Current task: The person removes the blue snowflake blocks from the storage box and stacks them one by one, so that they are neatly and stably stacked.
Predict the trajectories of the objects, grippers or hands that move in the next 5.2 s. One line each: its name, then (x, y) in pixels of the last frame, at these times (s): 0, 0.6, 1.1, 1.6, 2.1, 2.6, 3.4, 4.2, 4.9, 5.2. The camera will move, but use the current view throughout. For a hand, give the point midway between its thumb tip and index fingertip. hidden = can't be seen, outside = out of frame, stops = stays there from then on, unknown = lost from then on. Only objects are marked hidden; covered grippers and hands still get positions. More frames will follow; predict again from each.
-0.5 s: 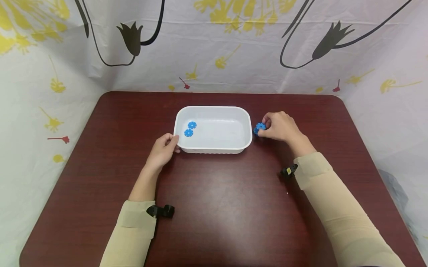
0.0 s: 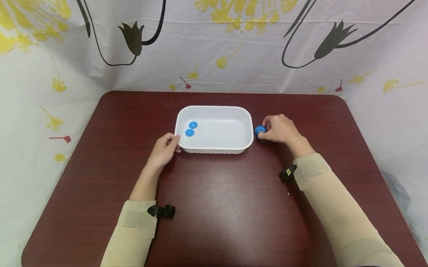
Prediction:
right hand: (266, 131) (265, 131) (264, 125) (251, 111) (229, 114) (214, 122) (200, 129) (195, 135) (198, 137) (202, 133)

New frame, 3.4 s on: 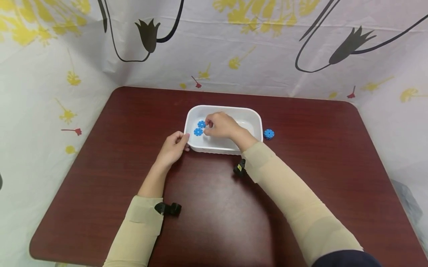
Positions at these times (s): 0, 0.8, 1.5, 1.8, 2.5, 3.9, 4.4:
blue snowflake block: (198, 132) (197, 134) (201, 133) (207, 131) (223, 125) (253, 119) (261, 120)
right hand: (210, 129) (204, 135) (207, 136) (211, 133) (228, 127) (259, 122) (266, 123)

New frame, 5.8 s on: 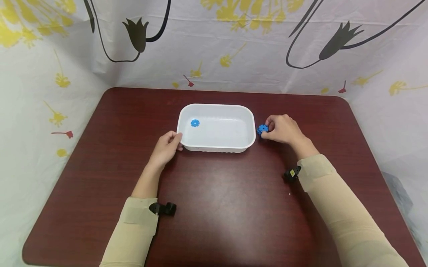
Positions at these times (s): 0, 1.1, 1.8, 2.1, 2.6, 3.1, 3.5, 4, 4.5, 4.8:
right hand: (269, 130) (266, 131) (266, 131) (263, 124) (258, 107) (241, 111) (227, 116) (211, 120) (202, 124) (199, 124)

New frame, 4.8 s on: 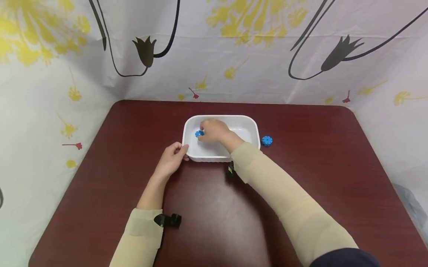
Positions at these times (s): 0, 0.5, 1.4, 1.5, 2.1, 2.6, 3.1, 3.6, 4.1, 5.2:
blue snowflake block: (199, 133) (199, 136) (201, 140) (201, 140) (206, 140) (215, 134) (226, 131) (236, 129) (247, 127) (239, 153)
right hand: (204, 134) (203, 137) (207, 142) (207, 143) (212, 143) (220, 137) (232, 134) (242, 131) (253, 129) (245, 151)

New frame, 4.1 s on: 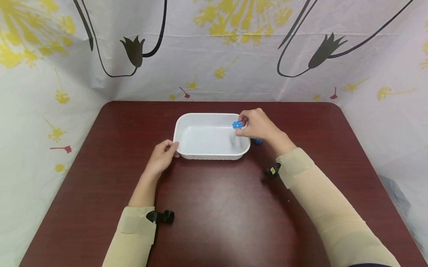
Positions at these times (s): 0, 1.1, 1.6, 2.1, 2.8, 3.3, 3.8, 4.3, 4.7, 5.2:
blue snowflake block: (237, 125) (230, 151) (232, 145) (231, 144) (230, 135) (237, 127) (247, 123) (257, 123) (260, 129) (260, 134)
right hand: (243, 127) (237, 149) (238, 145) (238, 147) (235, 136) (242, 129) (251, 124) (261, 124) (264, 130) (265, 136)

